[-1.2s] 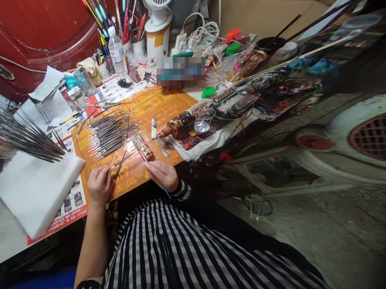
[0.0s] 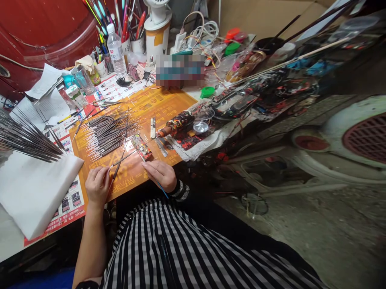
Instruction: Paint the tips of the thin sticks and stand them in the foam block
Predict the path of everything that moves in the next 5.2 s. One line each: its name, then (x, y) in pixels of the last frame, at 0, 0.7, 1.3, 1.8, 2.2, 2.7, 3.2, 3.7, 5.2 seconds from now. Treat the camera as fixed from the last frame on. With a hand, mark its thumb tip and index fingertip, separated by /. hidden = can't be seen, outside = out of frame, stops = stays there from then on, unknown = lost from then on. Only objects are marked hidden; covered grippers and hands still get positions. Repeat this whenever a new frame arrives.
thin blue-handled paintbrush: (154, 177) (155, 177) (137, 197) (135, 195) (135, 194) (135, 194) (134, 194) (134, 195) (137, 200)
thin dark float stick: (118, 162) (118, 163) (117, 166) (116, 169) (116, 168) (116, 169) (115, 168) (116, 169) (60, 149)
left hand: (108, 172)/(109, 168) (108, 172)/(110, 168) (110, 173)/(112, 171) (111, 174)/(112, 171) (111, 174)/(112, 171) (110, 174)/(112, 171) (110, 173)/(112, 171) (111, 174)/(113, 171) (58, 170)/(60, 169)
right hand: (148, 171)/(141, 165) (148, 171)/(143, 164) (131, 188)/(121, 182) (129, 189)/(119, 184) (130, 188)/(119, 184) (130, 188)/(120, 183) (130, 189)/(119, 186) (130, 189)/(119, 184) (132, 193)/(121, 191)

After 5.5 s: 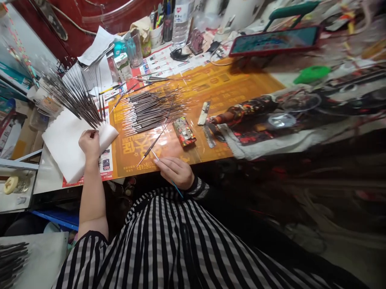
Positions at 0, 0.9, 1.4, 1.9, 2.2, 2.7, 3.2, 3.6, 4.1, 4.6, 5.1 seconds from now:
thin blue-handled paintbrush: (168, 174) (208, 161) (204, 138) (201, 135) (200, 135) (204, 136) (225, 150) (224, 149) (224, 149) (219, 157) (195, 159)
thin dark float stick: (100, 112) (100, 102) stops
thin dark float stick: (149, 150) (145, 136) (156, 129) stops
left hand: (96, 132)/(97, 132) (133, 146)/(132, 147) (141, 141)/(141, 139) (138, 143)/(139, 138) (137, 142)/(138, 138) (138, 142)/(139, 139) (138, 142)/(139, 139) (139, 142)/(140, 139) stops
right hand: (161, 169)/(154, 163) (195, 154)/(197, 142) (200, 136)/(201, 117) (199, 135)/(203, 114) (199, 135)/(201, 114) (202, 135)/(203, 115) (215, 143)/(215, 130) (213, 143)/(213, 129) (214, 143)/(213, 130) (206, 149)/(209, 137) (188, 152)/(186, 142)

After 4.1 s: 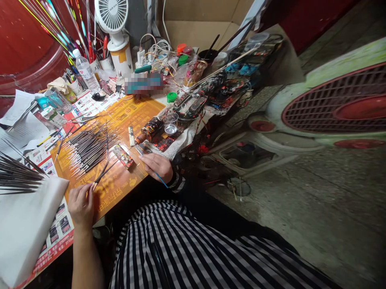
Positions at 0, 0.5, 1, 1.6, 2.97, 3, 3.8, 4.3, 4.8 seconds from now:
thin blue-handled paintbrush: (153, 169) (152, 177) (140, 184) (140, 184) (141, 190) (140, 192) (121, 212) stops
right hand: (146, 165)/(139, 158) (143, 172)/(137, 166) (134, 180)/(126, 174) (134, 179)/(125, 173) (132, 185)/(125, 181) (131, 187)/(123, 183) (117, 204)/(104, 202) stops

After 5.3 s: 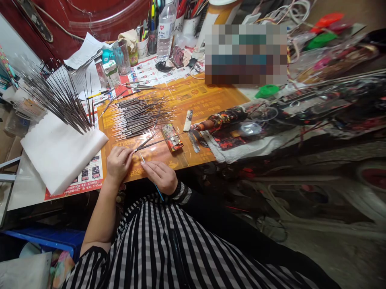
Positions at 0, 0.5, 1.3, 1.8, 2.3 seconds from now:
thin dark float stick: (143, 144) (144, 143) (144, 143) (144, 144) (101, 134)
left hand: (133, 153)/(134, 152) (133, 153)/(134, 152) (133, 153)/(134, 152) (132, 153)/(133, 152) (97, 147)/(99, 146)
right hand: (147, 173)/(140, 165) (148, 173)/(139, 165) (147, 173)/(139, 165) (149, 175)/(141, 167) (149, 177)/(143, 172)

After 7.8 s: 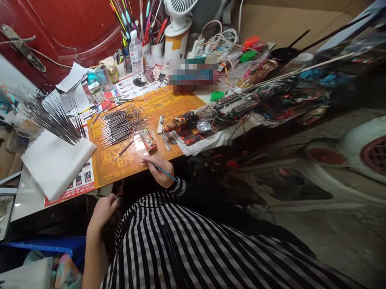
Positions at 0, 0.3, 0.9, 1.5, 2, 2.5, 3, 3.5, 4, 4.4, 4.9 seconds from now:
thin blue-handled paintbrush: (160, 169) (172, 163) (172, 155) (160, 145) (163, 145) (174, 153) (173, 153) (165, 163) (156, 160) stops
thin dark float stick: (126, 149) (126, 147) (129, 144) stops
right hand: (150, 163)/(143, 159) (162, 156)/(156, 150) (165, 149)/(159, 141) (159, 144)/(154, 131) (162, 143)/(157, 131) (168, 149)/(164, 140) (168, 149)/(163, 140) (157, 158)/(154, 149) (153, 157)/(148, 149) stops

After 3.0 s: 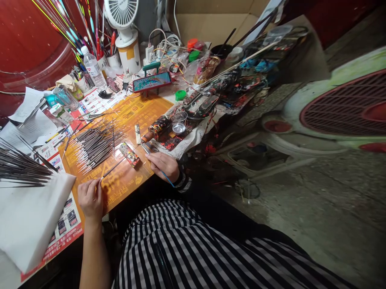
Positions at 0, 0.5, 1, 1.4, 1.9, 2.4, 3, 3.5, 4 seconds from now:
thin blue-handled paintbrush: (159, 168) (153, 183) (143, 181) (143, 180) (144, 181) (144, 183) (129, 206) stops
right hand: (152, 164)/(144, 156) (144, 178)/(137, 171) (139, 177)/(131, 172) (139, 177)/(131, 171) (138, 178)/(130, 172) (139, 178)/(131, 172) (123, 199)/(113, 196) stops

